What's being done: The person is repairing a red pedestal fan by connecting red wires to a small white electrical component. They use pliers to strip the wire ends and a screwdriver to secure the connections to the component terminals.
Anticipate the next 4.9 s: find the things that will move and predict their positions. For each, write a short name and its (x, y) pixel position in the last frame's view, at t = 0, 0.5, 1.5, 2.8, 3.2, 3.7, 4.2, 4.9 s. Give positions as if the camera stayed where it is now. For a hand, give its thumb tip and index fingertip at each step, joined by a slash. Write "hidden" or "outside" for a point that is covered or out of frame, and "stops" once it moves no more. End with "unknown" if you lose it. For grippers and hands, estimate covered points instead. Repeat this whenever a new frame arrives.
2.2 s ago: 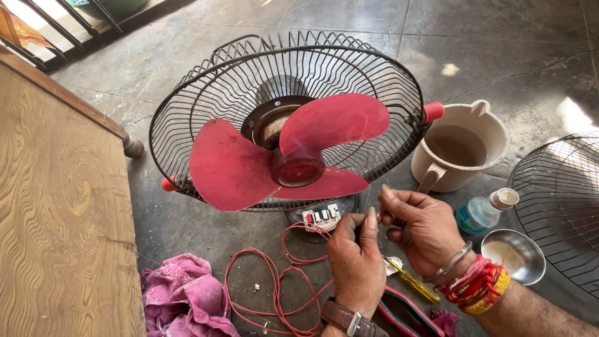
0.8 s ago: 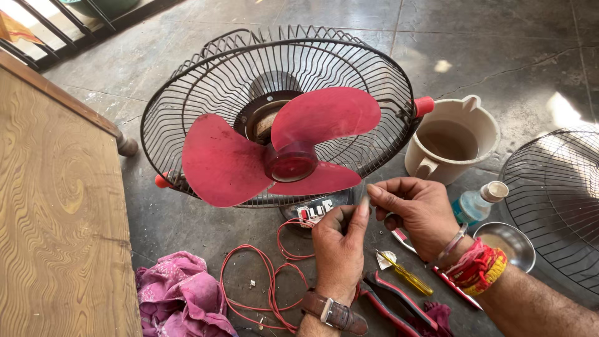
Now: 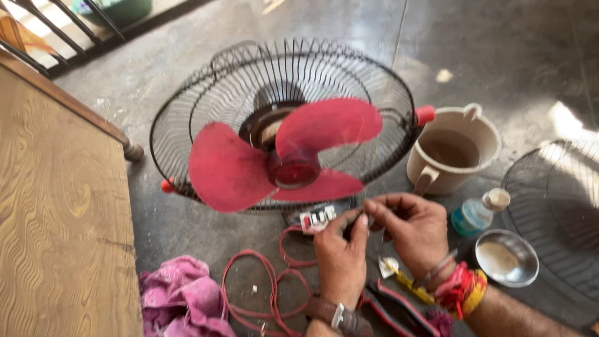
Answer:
left hand: (364, 215)/(367, 211) (360, 213)/(365, 208) (360, 219)/(366, 214) (345, 211)/(362, 227) (352, 208)/(363, 230) (355, 213)/(362, 225) (354, 209)/(359, 224) (354, 207)/(358, 221)
right hand: (373, 205)/(370, 203) (367, 215)/(363, 209) (365, 219)/(361, 212) (368, 209)/(362, 215) (363, 212)/(358, 217) (360, 220)/(367, 217) (372, 196)/(367, 218) (360, 215)/(366, 214)

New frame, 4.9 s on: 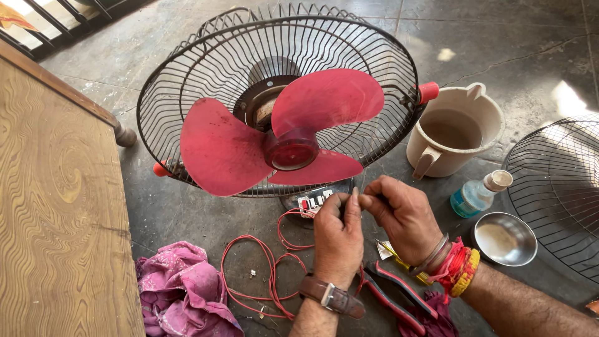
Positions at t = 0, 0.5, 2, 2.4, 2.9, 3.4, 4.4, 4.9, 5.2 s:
left hand: (357, 193)/(360, 208) (349, 196)/(347, 204) (354, 194)/(356, 208) (356, 195)/(359, 203) (348, 191)/(349, 204) (351, 191)/(351, 202) (355, 197)/(363, 209) (346, 190)/(354, 203) (347, 192)/(354, 205)
right hand: (363, 201)/(369, 200) (366, 199)/(360, 199) (364, 211)/(366, 203) (362, 194)/(364, 196) (367, 191)/(360, 189) (357, 195)/(359, 200) (362, 209)/(365, 203) (364, 202)/(363, 191) (362, 207)/(358, 195)

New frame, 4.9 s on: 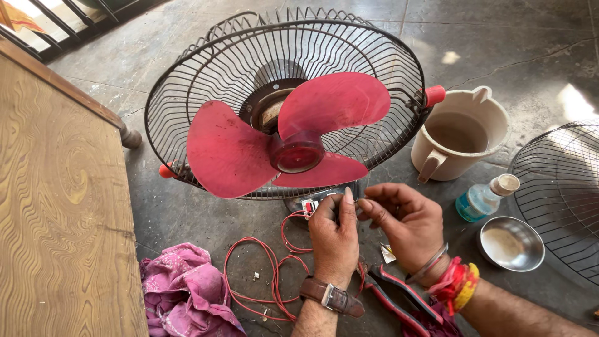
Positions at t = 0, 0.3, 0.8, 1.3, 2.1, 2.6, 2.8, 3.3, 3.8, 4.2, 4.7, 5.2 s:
left hand: (349, 193)/(357, 205) (350, 195)/(357, 208) (359, 197)/(362, 210) (354, 196)/(353, 207) (352, 192)/(361, 205) (354, 195)/(364, 207) (355, 193)/(363, 209) (361, 197)/(369, 215) (354, 193)/(363, 204) (366, 202)/(373, 200) (374, 215)/(371, 211) (381, 219)/(373, 219)
right hand: (367, 204)/(366, 194) (365, 209)/(361, 198) (365, 209)/(371, 203) (367, 197)/(363, 211) (365, 200)/(360, 198) (365, 202)/(361, 201) (364, 203)/(365, 201) (369, 197)/(370, 202) (375, 190)/(364, 189) (378, 189)/(371, 188) (373, 193)/(373, 191) (370, 193)/(365, 192)

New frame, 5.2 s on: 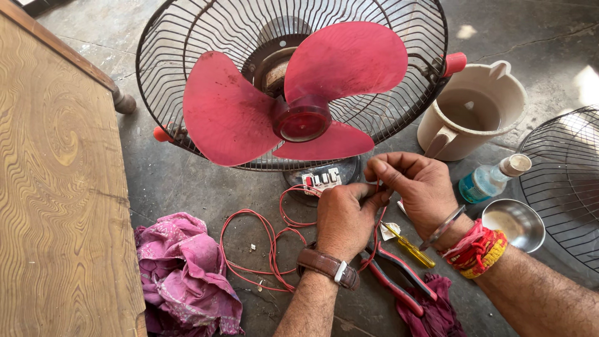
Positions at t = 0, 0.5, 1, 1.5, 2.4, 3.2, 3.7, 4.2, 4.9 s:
red electrical wire: (274, 243) (273, 242) (275, 242) (274, 243) (284, 240) (282, 231) (278, 233) stops
small white electrical component with metal terminals: hidden (387, 188) (385, 197) (380, 191) (368, 178) (379, 173) (382, 180) (385, 185) (375, 181)
left hand: (388, 193)/(379, 194) (392, 192)/(386, 192) (363, 199)/(376, 183) (348, 175)/(370, 185) (359, 186)/(350, 168) (364, 174)/(357, 168) (374, 181)/(363, 175) (374, 182)/(376, 181) (361, 179)/(368, 181)
right hand: (379, 166)/(373, 166) (380, 167)/(380, 163) (382, 164)/(373, 171) (401, 169)/(376, 188) (395, 177)/(386, 166) (396, 171)/(381, 159) (392, 165)/(378, 161) (389, 171)/(376, 165) (384, 172)/(371, 162)

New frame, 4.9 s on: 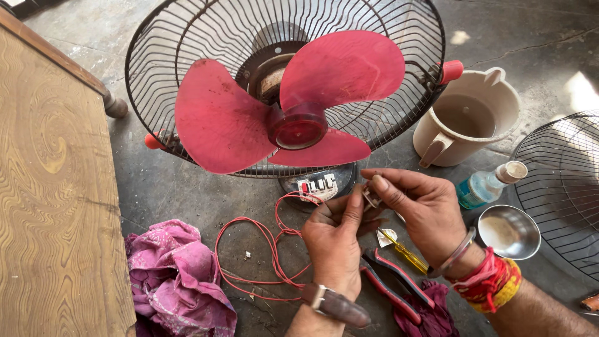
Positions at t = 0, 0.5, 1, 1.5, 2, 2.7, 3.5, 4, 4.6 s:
small white electrical component with metal terminals: (371, 196) (362, 202) (364, 197) (363, 194) (363, 198) (342, 188) (339, 187) (343, 189) (347, 190)
left hand: (356, 193)/(363, 195) (351, 191)/(354, 196) (337, 188)/(355, 194) (349, 192)/(355, 195) (353, 188)/(364, 193) (328, 183)/(338, 186) (326, 183)/(335, 186) (328, 183)/(337, 187) (332, 181)/(338, 184)
right hand: (379, 187)/(366, 176) (370, 198)/(366, 181) (376, 192)/(372, 176) (377, 190)/(372, 174) (373, 194)/(368, 178) (378, 199)/(381, 185) (368, 205)/(374, 196) (362, 202)/(369, 196) (364, 203)/(369, 196)

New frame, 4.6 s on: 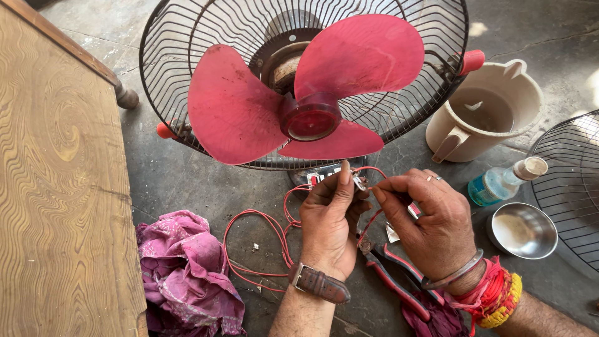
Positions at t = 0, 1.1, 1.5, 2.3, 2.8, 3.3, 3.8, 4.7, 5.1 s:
small white electrical component with metal terminals: (359, 183) (364, 183) (365, 184) (370, 179) (366, 179) (376, 182) (375, 184) (378, 196) (372, 192)
left hand: (345, 173)/(350, 177) (352, 172)/(357, 179) (354, 174)/(358, 176) (361, 179)/(366, 166) (357, 177)/(362, 166) (368, 180)/(370, 165) (368, 180)/(371, 168) (372, 185)/(372, 178) (368, 185)/(367, 179)
right hand: (377, 196)/(383, 188) (380, 194)/(387, 186) (381, 194)/(385, 186) (382, 195)/(383, 183) (384, 189)/(392, 171) (385, 200)/(384, 178) (381, 203)/(381, 182) (382, 210)/(379, 192) (383, 208)/(377, 198)

